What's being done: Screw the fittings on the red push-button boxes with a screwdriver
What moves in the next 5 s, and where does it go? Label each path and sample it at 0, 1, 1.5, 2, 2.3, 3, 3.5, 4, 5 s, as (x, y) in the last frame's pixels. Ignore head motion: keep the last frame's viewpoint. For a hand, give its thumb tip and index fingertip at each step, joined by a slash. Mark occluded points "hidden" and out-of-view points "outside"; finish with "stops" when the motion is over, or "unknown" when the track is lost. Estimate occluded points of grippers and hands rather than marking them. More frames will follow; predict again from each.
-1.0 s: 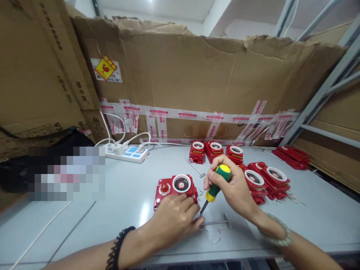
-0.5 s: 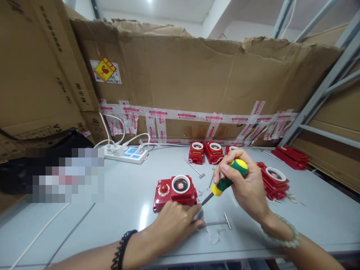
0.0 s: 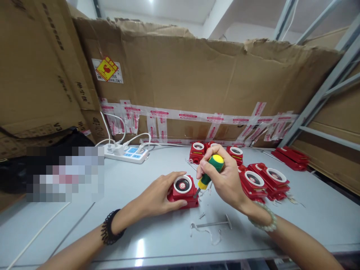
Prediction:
green and yellow screwdriver: (207, 176) (205, 174) (204, 171) (201, 174) (202, 173) (200, 176) stops
right hand: (200, 160)/(207, 160) (197, 157)/(205, 157) (194, 158)/(202, 159) (188, 168)/(199, 169) (189, 159)/(208, 164) (193, 170)/(200, 171) (196, 173)/(195, 167) (194, 174)/(198, 170) (195, 176)/(194, 172)

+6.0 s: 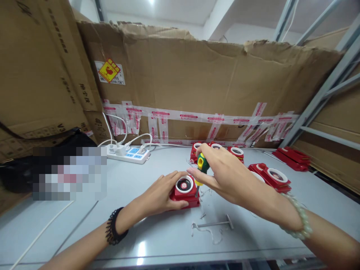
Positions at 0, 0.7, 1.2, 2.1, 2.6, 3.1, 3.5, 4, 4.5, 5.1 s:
right hand: (194, 168)/(199, 161) (203, 166)/(197, 155) (200, 169)/(196, 160) (199, 167)/(198, 156) (201, 168)/(195, 155) (200, 167)/(199, 153) (197, 164)/(194, 155) (202, 164)/(196, 147) (199, 165)/(199, 150) (198, 163)/(202, 158)

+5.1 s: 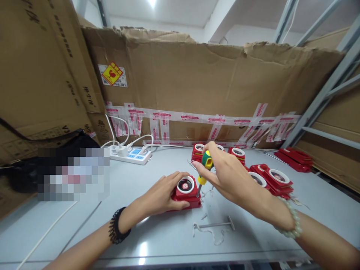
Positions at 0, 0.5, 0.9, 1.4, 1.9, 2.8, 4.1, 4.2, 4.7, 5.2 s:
green and yellow screwdriver: (205, 169) (203, 169) (205, 168) (203, 168) (203, 168) (205, 168) (217, 181) (219, 183) (226, 178) (213, 157)
left hand: (189, 205)/(192, 177) (189, 205)/(192, 179) (189, 205)/(192, 179) (189, 205)/(192, 178) (189, 205)/(192, 177) (189, 205)/(193, 178) (201, 203)/(198, 198) (208, 218)/(204, 212) (210, 224)/(200, 218) (179, 201)/(181, 180)
right hand: (198, 163)/(202, 159) (196, 169)/(203, 164) (202, 168)/(199, 158) (194, 166)/(200, 163) (198, 167)/(199, 161) (202, 166)/(201, 163) (214, 173)/(215, 171) (216, 174)/(218, 172) (224, 168)/(227, 165) (213, 146)/(220, 137)

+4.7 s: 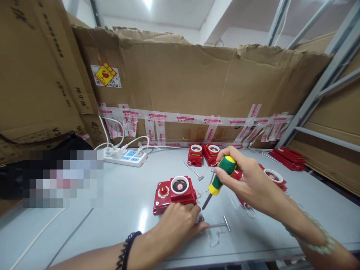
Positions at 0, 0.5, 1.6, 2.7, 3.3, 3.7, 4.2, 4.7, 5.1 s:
green and yellow screwdriver: (219, 179) (205, 158) (176, 156) (176, 158) (174, 160) (174, 159) (173, 159) (164, 160) (169, 161)
red push-button box: (175, 194) (177, 195) (183, 193) stops
left hand: (205, 226)/(195, 220) (173, 203)/(176, 181) (178, 206)/(175, 185) (178, 205)/(176, 184) (178, 206)/(176, 185) (178, 207)/(175, 186) (178, 206)/(177, 185) stops
right hand: (217, 169)/(220, 166) (205, 148)/(213, 138) (172, 150)/(175, 146) (174, 153)/(175, 150) (172, 154)/(173, 151) (173, 153)/(174, 150) (172, 154)/(170, 151) (162, 158)/(161, 153) (163, 148)/(170, 147)

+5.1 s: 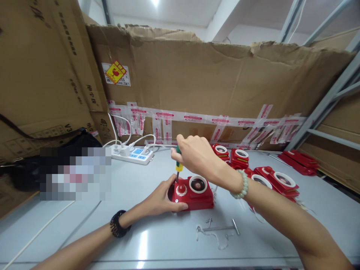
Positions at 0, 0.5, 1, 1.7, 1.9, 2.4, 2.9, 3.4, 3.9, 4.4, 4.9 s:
right hand: (174, 148)/(180, 147) (171, 158)/(171, 151) (172, 160)/(174, 153) (164, 154)/(172, 147) (172, 160)/(171, 152) (171, 161)/(173, 150) (169, 153)/(178, 151) (166, 151)/(175, 148) (172, 155)/(173, 146) (172, 158)/(175, 146) (172, 155)/(177, 147)

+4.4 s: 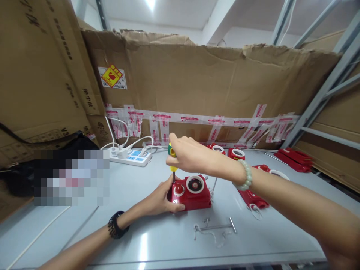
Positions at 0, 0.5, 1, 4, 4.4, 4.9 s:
green and yellow screwdriver: (172, 160) (171, 159) (172, 160) (197, 156) (197, 155) (199, 154)
left hand: (184, 208)/(183, 184) (185, 208)/(183, 185) (184, 208)/(183, 184) (54, 144)/(56, 144) (53, 149)/(60, 144) (48, 140)/(49, 146)
right hand: (168, 159)/(171, 148) (168, 156)/(172, 148) (168, 156)/(171, 152) (193, 147)/(200, 149) stops

